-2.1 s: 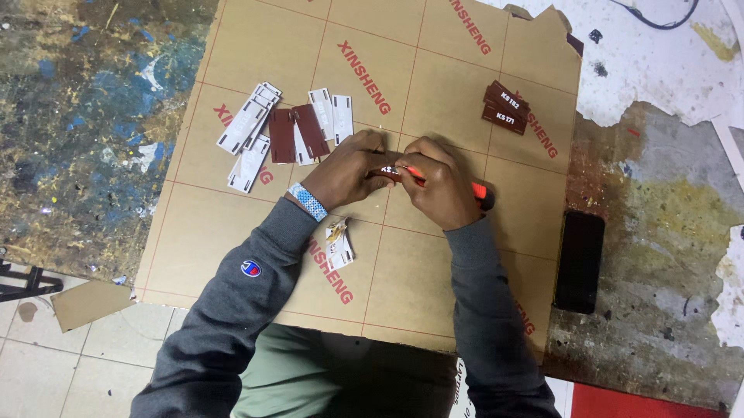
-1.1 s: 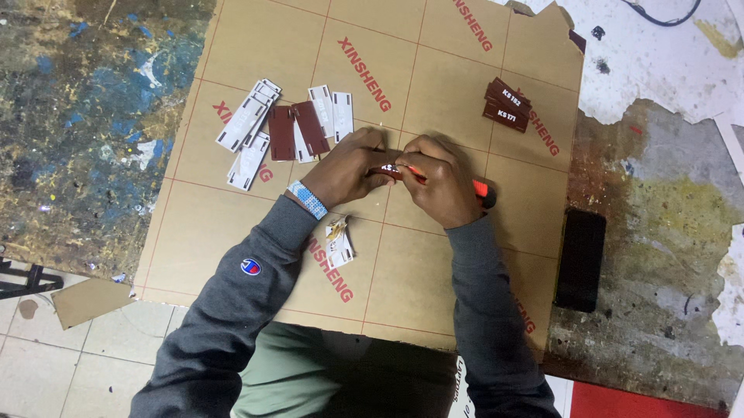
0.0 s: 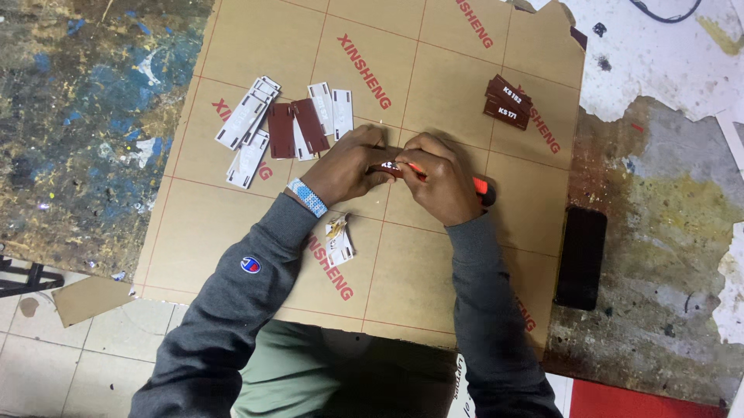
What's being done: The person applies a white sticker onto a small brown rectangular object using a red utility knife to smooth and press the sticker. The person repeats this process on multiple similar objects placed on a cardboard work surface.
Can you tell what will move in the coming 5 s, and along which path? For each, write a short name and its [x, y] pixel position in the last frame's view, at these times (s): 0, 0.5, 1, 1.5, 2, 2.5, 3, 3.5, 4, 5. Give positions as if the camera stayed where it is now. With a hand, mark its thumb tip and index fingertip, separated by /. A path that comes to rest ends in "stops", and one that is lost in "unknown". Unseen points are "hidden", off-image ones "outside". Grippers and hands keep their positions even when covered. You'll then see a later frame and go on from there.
brown tag lettered KS 186: [391, 166] [390, 167] [390, 167] [389, 167] [389, 166] [390, 167] [390, 166] [394, 150] [390, 143] [387, 130]
left hand: [398, 182]/[403, 159] [397, 184]/[404, 161] [397, 183]/[404, 160] [396, 183]/[403, 160] [396, 182]/[404, 158] [396, 182]/[404, 161] [396, 182]/[405, 158] [400, 164]/[416, 134] [396, 154]/[407, 125] [388, 141]/[391, 112]
right hand: [401, 164]/[398, 161] [400, 162]/[398, 159] [401, 165]/[397, 162] [401, 164]/[398, 160] [401, 163]/[396, 160] [400, 164]/[397, 162] [402, 164]/[396, 161] [442, 149]/[441, 141] [399, 162]/[408, 127] [413, 149]/[423, 118]

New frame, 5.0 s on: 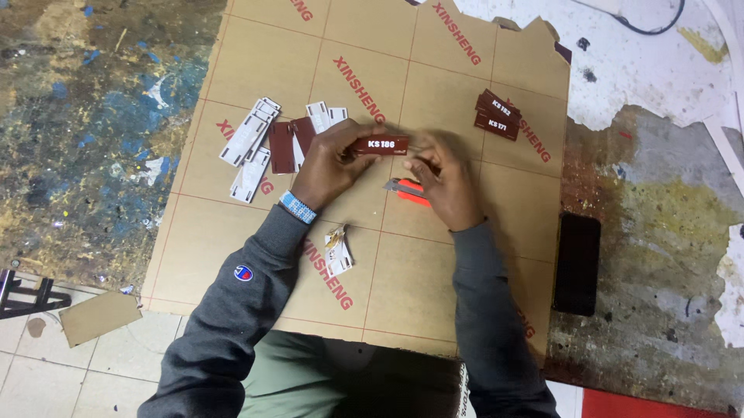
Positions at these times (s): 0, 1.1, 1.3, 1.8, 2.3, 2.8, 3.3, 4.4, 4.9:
brown tag lettered KS 186: [381, 145] [366, 132] [368, 129] [385, 141] [393, 146] stops
red utility knife: [423, 195] [412, 180] [414, 170] [409, 204] stops
left hand: [382, 155]/[384, 128] [373, 143]/[366, 117] [375, 142]/[368, 114] [387, 154]/[387, 123] [392, 164]/[394, 128] stops
right hand: [406, 162]/[415, 133] [381, 178]/[381, 174] [402, 162]/[395, 138] [401, 158]/[388, 163] [400, 158]/[390, 168] [400, 158]/[391, 173] [398, 159]/[390, 177] stops

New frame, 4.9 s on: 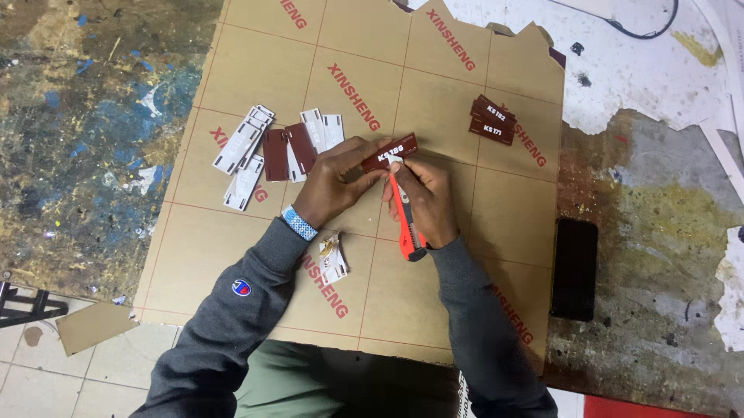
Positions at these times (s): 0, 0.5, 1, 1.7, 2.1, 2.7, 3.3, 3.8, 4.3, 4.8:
brown tag lettered KS 186: [389, 153] [390, 153] [390, 153] [390, 153] [389, 151] [373, 139] [394, 169] [388, 162] stops
red utility knife: [407, 212] [407, 213] [407, 211] [407, 212] [407, 211] [410, 222] [404, 230] stops
left hand: [387, 172]/[391, 136] [388, 173]/[393, 136] [388, 174]/[392, 137] [386, 175]/[390, 138] [388, 172]/[390, 134] [375, 156]/[372, 121] [396, 182]/[403, 148] [384, 180]/[390, 149] [385, 175]/[392, 141] [383, 174]/[391, 141]
right hand: [393, 164]/[387, 186] [394, 165]/[388, 185] [394, 166]/[387, 187] [394, 166]/[387, 185] [395, 163]/[388, 183] [389, 173]/[386, 190] [380, 171]/[398, 145] [400, 163]/[410, 144] [411, 160]/[410, 139] [405, 163]/[408, 139]

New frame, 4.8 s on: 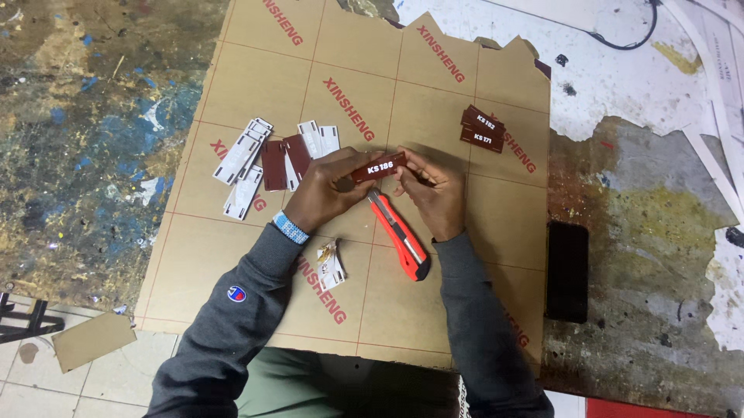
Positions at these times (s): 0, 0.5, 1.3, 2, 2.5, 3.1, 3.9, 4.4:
right hand: [399, 171]/[402, 148] [400, 175]/[400, 151] [395, 177]/[399, 154] [412, 166]/[405, 146] [397, 166]/[401, 153] [423, 166]/[419, 157] [401, 170]/[396, 161] [402, 171]/[399, 157]

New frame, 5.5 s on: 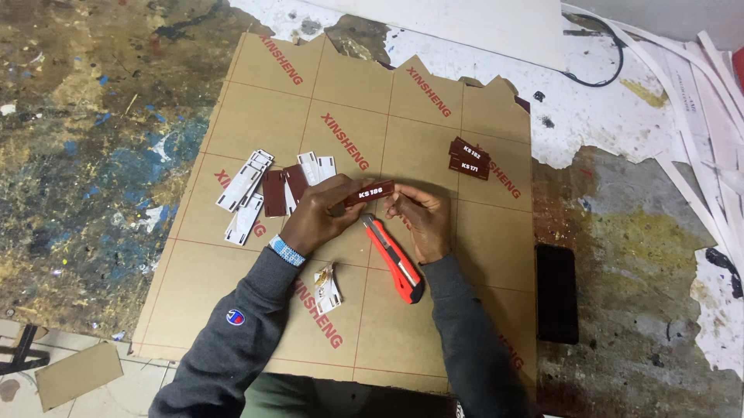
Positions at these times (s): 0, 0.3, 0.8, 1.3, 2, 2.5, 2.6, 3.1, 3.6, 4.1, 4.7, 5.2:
left hand: [364, 206]/[372, 180] [365, 205]/[372, 180] [364, 206]/[371, 180] [366, 206]/[371, 180] [366, 206]/[372, 182] [367, 208]/[372, 181] [367, 207]/[372, 182] [365, 207]/[371, 179] [365, 206]/[370, 179] [378, 215]/[383, 183] [372, 211]/[374, 183] [365, 196]/[369, 173]
right hand: [392, 196]/[391, 184] [392, 197]/[391, 185] [393, 195]/[393, 184] [393, 195]/[393, 184] [393, 195]/[393, 184] [388, 197]/[389, 186] [390, 197]/[389, 186] [394, 196]/[390, 187] [417, 185]/[410, 175] [371, 211]/[385, 181] [378, 217]/[384, 183] [385, 203]/[394, 175]

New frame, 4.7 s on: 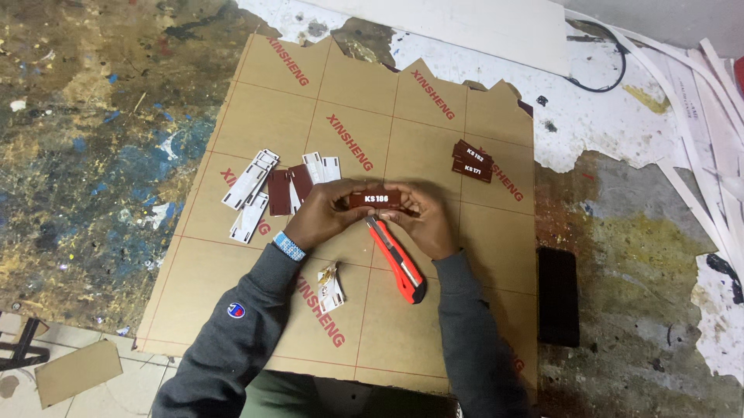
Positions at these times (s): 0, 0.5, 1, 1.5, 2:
brown tag lettered KS 186: [375, 199] [385, 190] [429, 180] [467, 185] [473, 180]
left hand: [376, 211]/[378, 183] [370, 196]/[373, 174] [355, 189]/[369, 170] [358, 190]/[373, 177] [352, 185]/[365, 173]
right hand: [382, 217]/[388, 183] [389, 204]/[398, 176] [436, 196]/[445, 175] [476, 194]/[489, 178] [476, 186]/[490, 178]

